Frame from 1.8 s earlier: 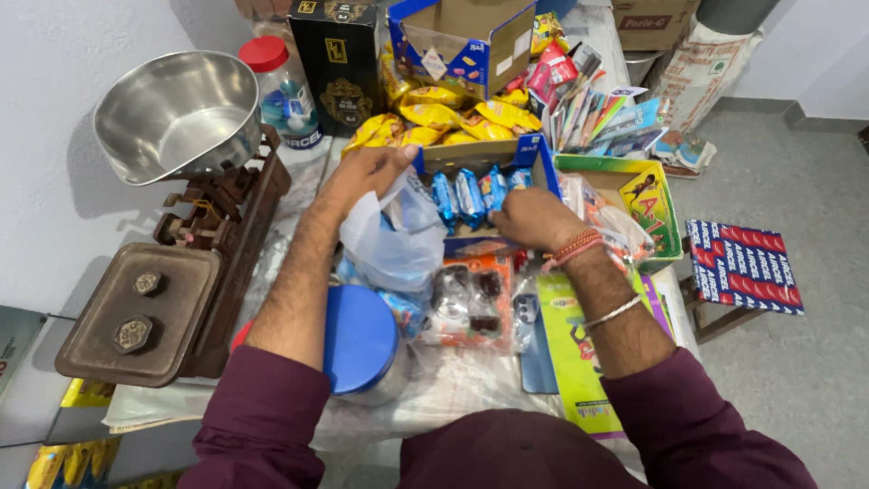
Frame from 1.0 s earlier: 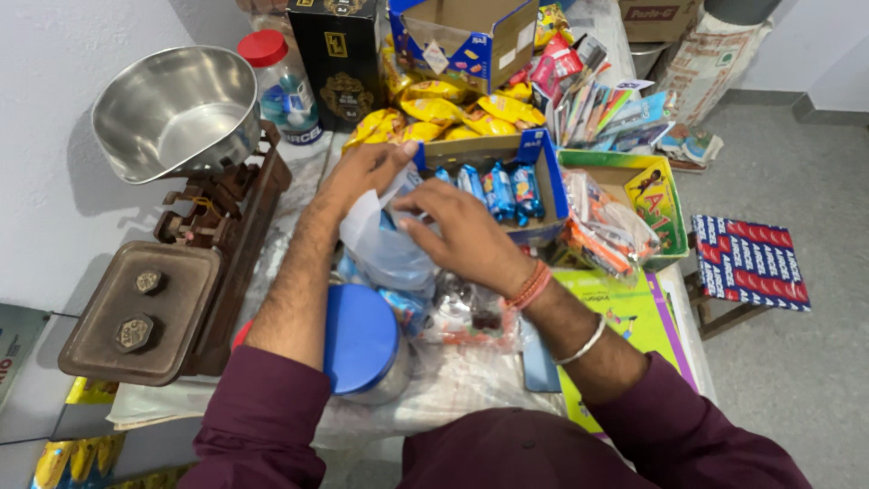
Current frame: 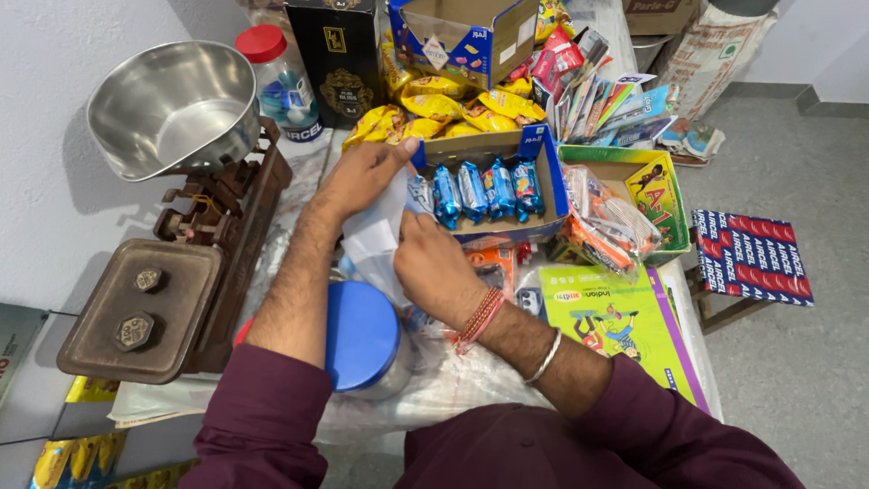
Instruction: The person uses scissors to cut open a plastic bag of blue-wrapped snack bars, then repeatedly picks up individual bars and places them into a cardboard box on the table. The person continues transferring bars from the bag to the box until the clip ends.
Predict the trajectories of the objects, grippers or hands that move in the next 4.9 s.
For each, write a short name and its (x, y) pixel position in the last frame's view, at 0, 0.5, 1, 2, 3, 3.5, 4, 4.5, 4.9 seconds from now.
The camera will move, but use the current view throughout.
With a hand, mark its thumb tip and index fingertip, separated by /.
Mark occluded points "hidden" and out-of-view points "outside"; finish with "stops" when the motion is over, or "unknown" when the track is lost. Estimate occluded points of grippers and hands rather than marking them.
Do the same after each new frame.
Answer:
blue-wrapped snack bar: hidden hidden hidden hidden (382, 231) (440, 177) (464, 174) (462, 177) (447, 196)
left hand: (412, 146)/(404, 174) (406, 142)/(402, 175) (406, 140)/(403, 172) (406, 143)/(404, 170) (400, 134)/(399, 168) (390, 126)/(392, 150) (392, 132)/(384, 164) stops
right hand: (412, 269)/(412, 260) (399, 263)/(405, 258) (376, 256)/(370, 242) (364, 269)/(363, 254) (385, 255)/(381, 208) (450, 151)/(462, 151) (462, 189)/(469, 164) (454, 192)/(475, 154) (443, 221)/(437, 185)

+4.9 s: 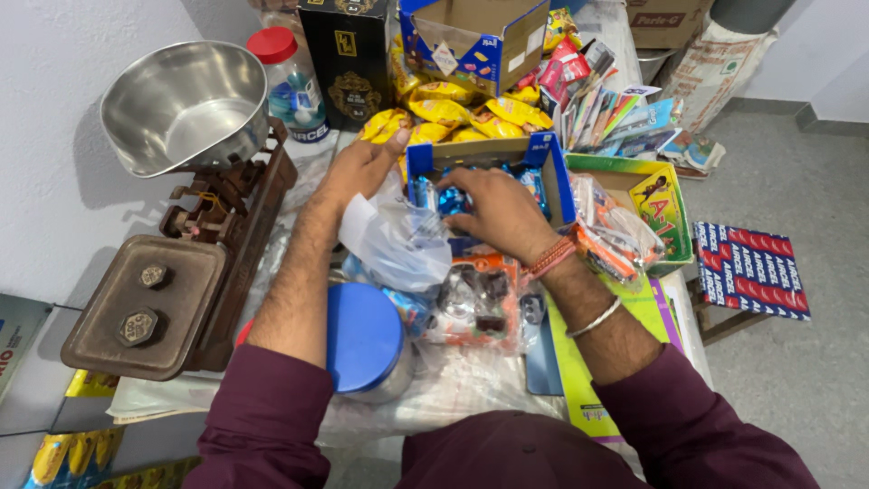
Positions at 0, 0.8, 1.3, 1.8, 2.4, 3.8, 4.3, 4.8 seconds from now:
blue-wrapped snack bar: (454, 201) (458, 230) hidden hidden (438, 233) hidden (462, 235) (462, 235)
left hand: (400, 137)/(391, 170) (401, 137)/(393, 157) (408, 146)/(390, 175) (414, 222)/(392, 217) (412, 233)/(398, 220) (410, 231)/(397, 219) (414, 221)/(392, 217) (412, 152)/(392, 175)
right hand: (449, 226)/(444, 190) (464, 215)/(464, 212) (450, 234)/(452, 232) (465, 234)/(471, 234) (458, 231)/(463, 230) (433, 238)/(431, 222) (443, 207)/(441, 201) (434, 224)/(432, 209)

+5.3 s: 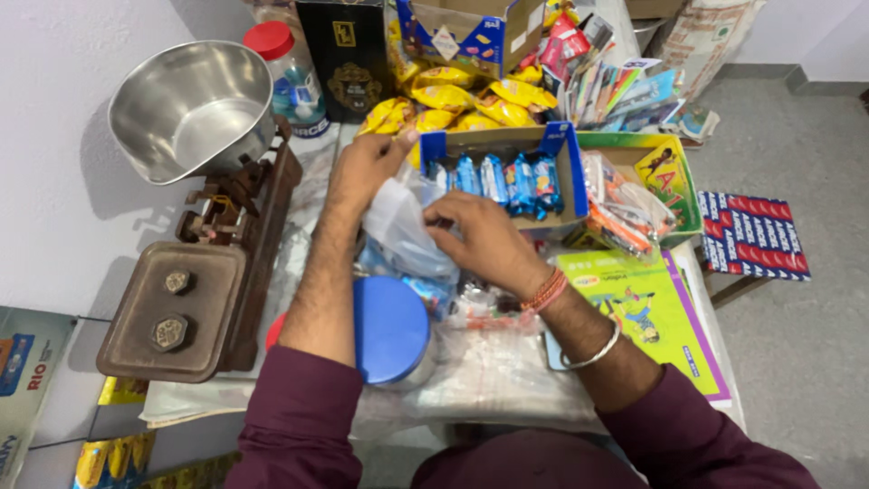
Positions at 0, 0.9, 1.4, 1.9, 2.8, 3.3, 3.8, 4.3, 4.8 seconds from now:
blue-wrapped snack bar: hidden hidden hidden hidden hidden (445, 197) (524, 145) (532, 194) (529, 206)
left hand: (411, 137)/(393, 164) (411, 131)/(392, 161) (400, 131)/(381, 162) (414, 141)/(382, 169) (422, 143)/(388, 173) (422, 140)/(390, 169) (424, 143)/(391, 176) (426, 143)/(393, 177) (432, 156)/(401, 175)
right hand: (435, 233)/(428, 221) (418, 249)/(425, 244) (428, 251)/(427, 242) (403, 253)/(392, 238) (406, 260)/(395, 240) (441, 222)/(446, 192) (528, 165)/(529, 144) (521, 206)/(528, 183) (528, 210)/(538, 188)

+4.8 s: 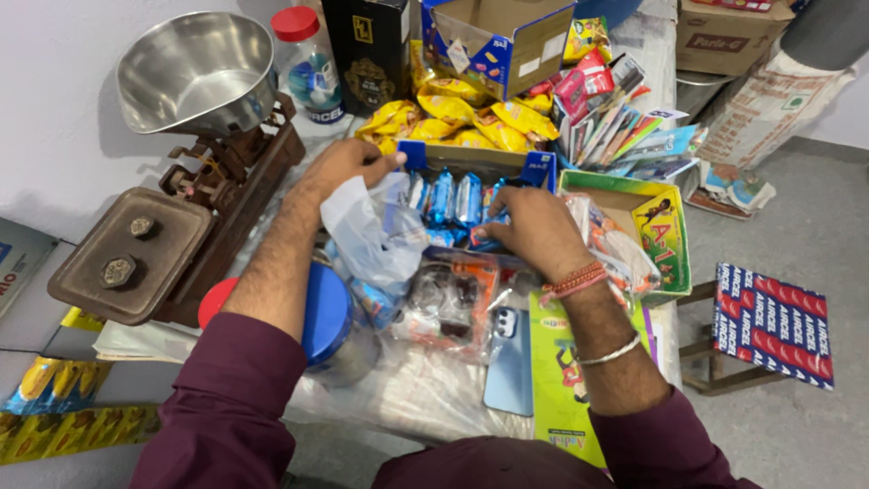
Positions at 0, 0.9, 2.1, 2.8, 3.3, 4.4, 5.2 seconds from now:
translucent plastic bag of snack bars: (375, 234) (375, 232) (374, 230) (372, 230) (373, 231) (372, 230) (350, 236)
blue-wrapped snack bar: (486, 231) (477, 241) hidden (470, 239) (468, 241) hidden (483, 249)
right hand: (483, 234)/(500, 215) (484, 232)/(493, 216) (431, 254)/(441, 242) (439, 252)/(482, 230) (435, 263)/(479, 228) (430, 235)/(438, 214) (338, 255)/(330, 239)

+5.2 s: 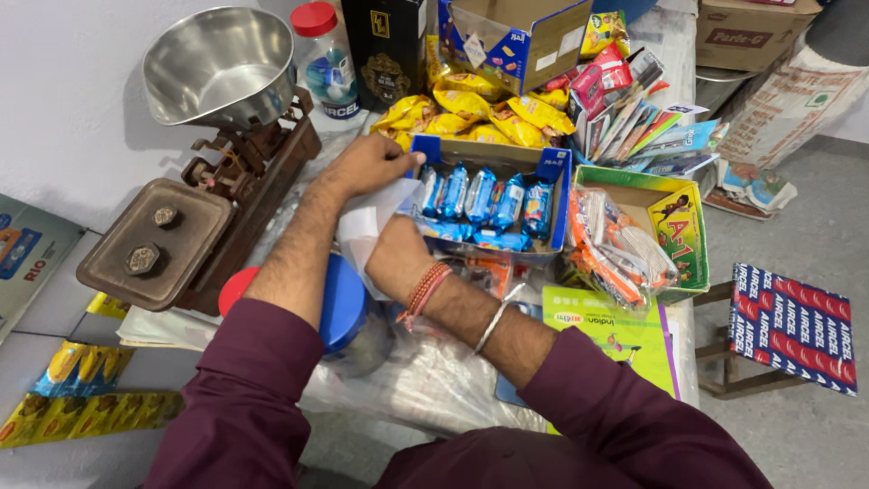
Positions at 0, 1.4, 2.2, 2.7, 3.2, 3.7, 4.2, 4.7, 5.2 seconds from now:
translucent plastic bag of snack bars: (367, 228) (381, 237) (384, 237) (383, 236) stops
blue-wrapped snack bar: hidden (492, 189) (535, 220) (532, 223) hidden hidden hidden hidden (526, 245)
right hand: (355, 247)/(348, 232) (526, 170)/(529, 165) (543, 209)/(534, 210) (512, 237)/(524, 216) (525, 216)/(522, 220) (511, 246)/(528, 230) (516, 248)/(515, 236) (528, 254)/(524, 235) (538, 246)/(524, 242)

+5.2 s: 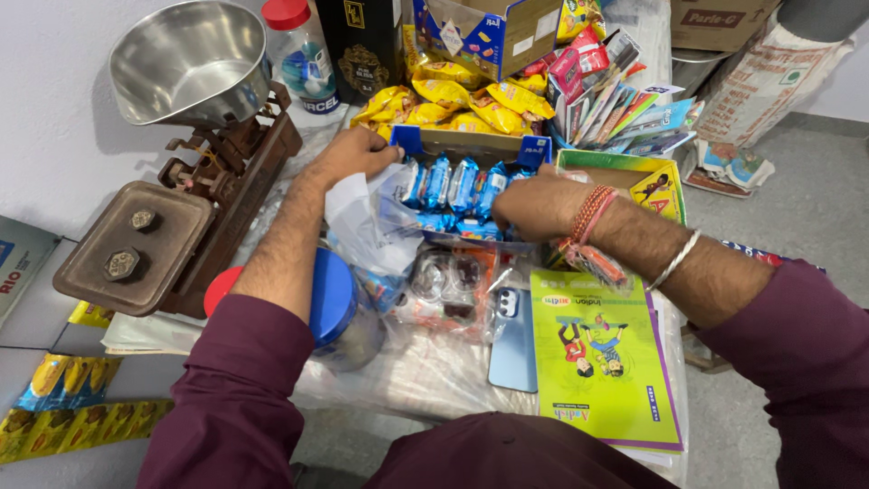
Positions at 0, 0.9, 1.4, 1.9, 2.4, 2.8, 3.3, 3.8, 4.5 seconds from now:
translucent plastic bag of snack bars: (372, 225) (372, 225) (369, 224) (349, 221) (344, 211) (347, 213) (333, 208) (326, 213) (336, 221)
left hand: (395, 157)/(379, 166) (396, 159)/(382, 165) (395, 158)/(378, 167) (380, 136)/(359, 164) (379, 136)/(354, 157) (368, 173)/(359, 174) (354, 180)/(358, 165) (345, 192)/(355, 176) (350, 191)/(357, 175)
right hand: (522, 232)/(509, 229) (521, 218)/(517, 227) (432, 221)/(423, 206) (369, 253)/(374, 247) (368, 263)/(353, 187) (365, 238)/(369, 213) (351, 232)/(353, 233) (336, 236)/(339, 233) (330, 235)/(349, 218)

